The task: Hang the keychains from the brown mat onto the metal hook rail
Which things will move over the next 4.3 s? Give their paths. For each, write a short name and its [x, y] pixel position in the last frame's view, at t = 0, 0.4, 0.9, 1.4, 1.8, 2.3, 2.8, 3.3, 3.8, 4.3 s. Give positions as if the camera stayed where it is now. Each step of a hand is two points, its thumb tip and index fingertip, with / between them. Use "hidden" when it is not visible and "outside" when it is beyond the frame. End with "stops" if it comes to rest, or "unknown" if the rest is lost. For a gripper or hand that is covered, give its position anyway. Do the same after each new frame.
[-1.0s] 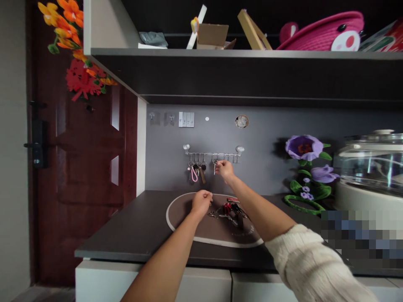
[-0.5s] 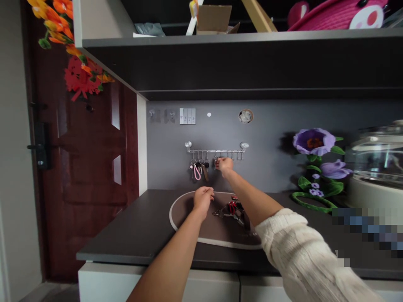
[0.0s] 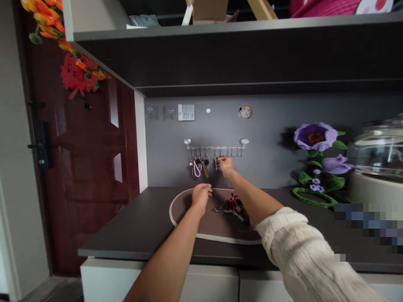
bunch of silver keys: [218, 210] [218, 210] [218, 210] [218, 210] [218, 210] [216, 202] [213, 196] [215, 197] [222, 192] [224, 166]
left hand: [211, 185]/[211, 187] [211, 188]/[211, 188] [219, 203]/[217, 198] [216, 214]/[217, 209] [217, 209]/[216, 208] [217, 197]/[215, 197] [215, 189]/[213, 188] [218, 189]/[216, 188] [216, 188]/[216, 188] [217, 198]/[219, 200]
right hand: [218, 160]/[216, 160] [221, 165]/[220, 164] [224, 185]/[222, 185] [227, 196]/[224, 197] [226, 196]/[224, 197] [224, 196]/[222, 195] [221, 192]/[218, 190] [221, 193]/[219, 193] [225, 187]/[226, 188] [227, 161]/[228, 162]

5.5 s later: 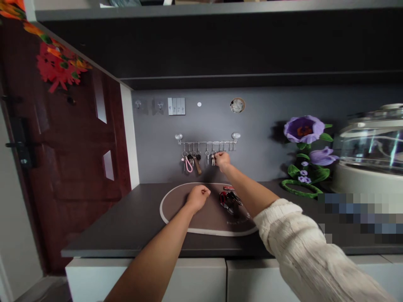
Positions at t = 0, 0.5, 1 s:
right hand: [214, 153]/[214, 155] [220, 161]/[218, 162] [227, 180]/[226, 180]

